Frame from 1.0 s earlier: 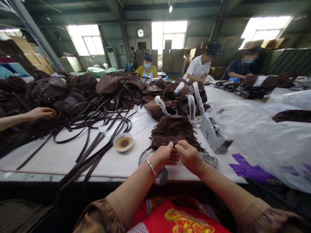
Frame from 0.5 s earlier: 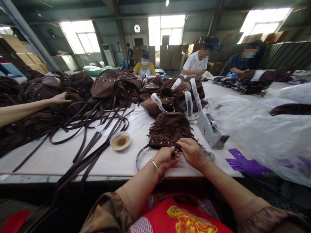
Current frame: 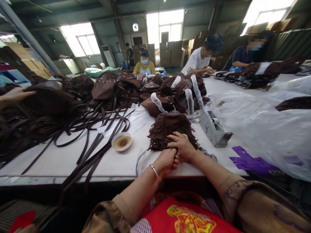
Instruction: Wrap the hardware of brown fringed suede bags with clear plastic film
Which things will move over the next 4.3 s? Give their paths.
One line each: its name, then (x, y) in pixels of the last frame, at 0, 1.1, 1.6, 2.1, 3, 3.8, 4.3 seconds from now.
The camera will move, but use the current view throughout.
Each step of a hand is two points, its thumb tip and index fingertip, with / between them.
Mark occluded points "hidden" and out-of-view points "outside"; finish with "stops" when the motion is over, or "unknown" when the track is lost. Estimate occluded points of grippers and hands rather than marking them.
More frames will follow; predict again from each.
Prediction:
small piece of clear plastic film: hidden hidden hidden hidden (188, 156) (181, 159) (176, 153)
left hand: (179, 149)/(179, 154) (180, 150)/(181, 152) (181, 150)/(181, 151) (183, 149)/(181, 150) (183, 153)/(180, 155) (172, 153)/(173, 156) (171, 157)/(171, 162)
right hand: (173, 151)/(168, 147) (261, 178)/(250, 170) unknown

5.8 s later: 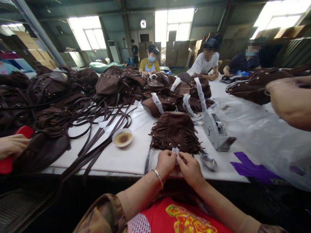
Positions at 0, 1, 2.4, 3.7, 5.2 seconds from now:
right hand: (178, 157)/(175, 154) (230, 130)/(230, 133) (172, 149)/(176, 155) (174, 154)/(170, 153) (183, 154)/(176, 151)

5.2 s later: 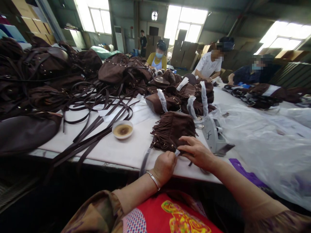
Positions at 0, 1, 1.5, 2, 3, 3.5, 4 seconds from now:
left hand: (175, 157)/(174, 160) (176, 157)/(174, 157) (176, 157)/(175, 156) (174, 158)/(174, 158) (172, 163)/(173, 151) (173, 159)/(175, 159) (175, 158)/(177, 158)

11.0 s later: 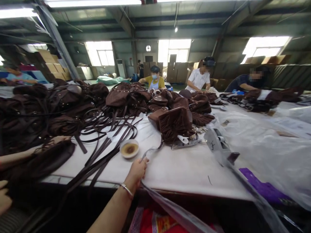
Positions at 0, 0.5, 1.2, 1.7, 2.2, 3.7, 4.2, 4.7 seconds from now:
brown fringed suede bag: (175, 125) (175, 123) (177, 127) (179, 136) (178, 139) (179, 138) (179, 139) (183, 139)
small piece of clear plastic film: (183, 139) (183, 139) (171, 136) (180, 146) (177, 141) stops
brown suede bag with studs: (157, 117) (157, 117) (168, 111) (166, 115) stops
left hand: (149, 157)/(149, 162) (158, 139)/(156, 138) (160, 114)/(159, 115) (156, 142)/(153, 140) (157, 158)/(159, 157) (155, 143)/(156, 145) (153, 147)/(150, 151) (156, 147)/(155, 148)

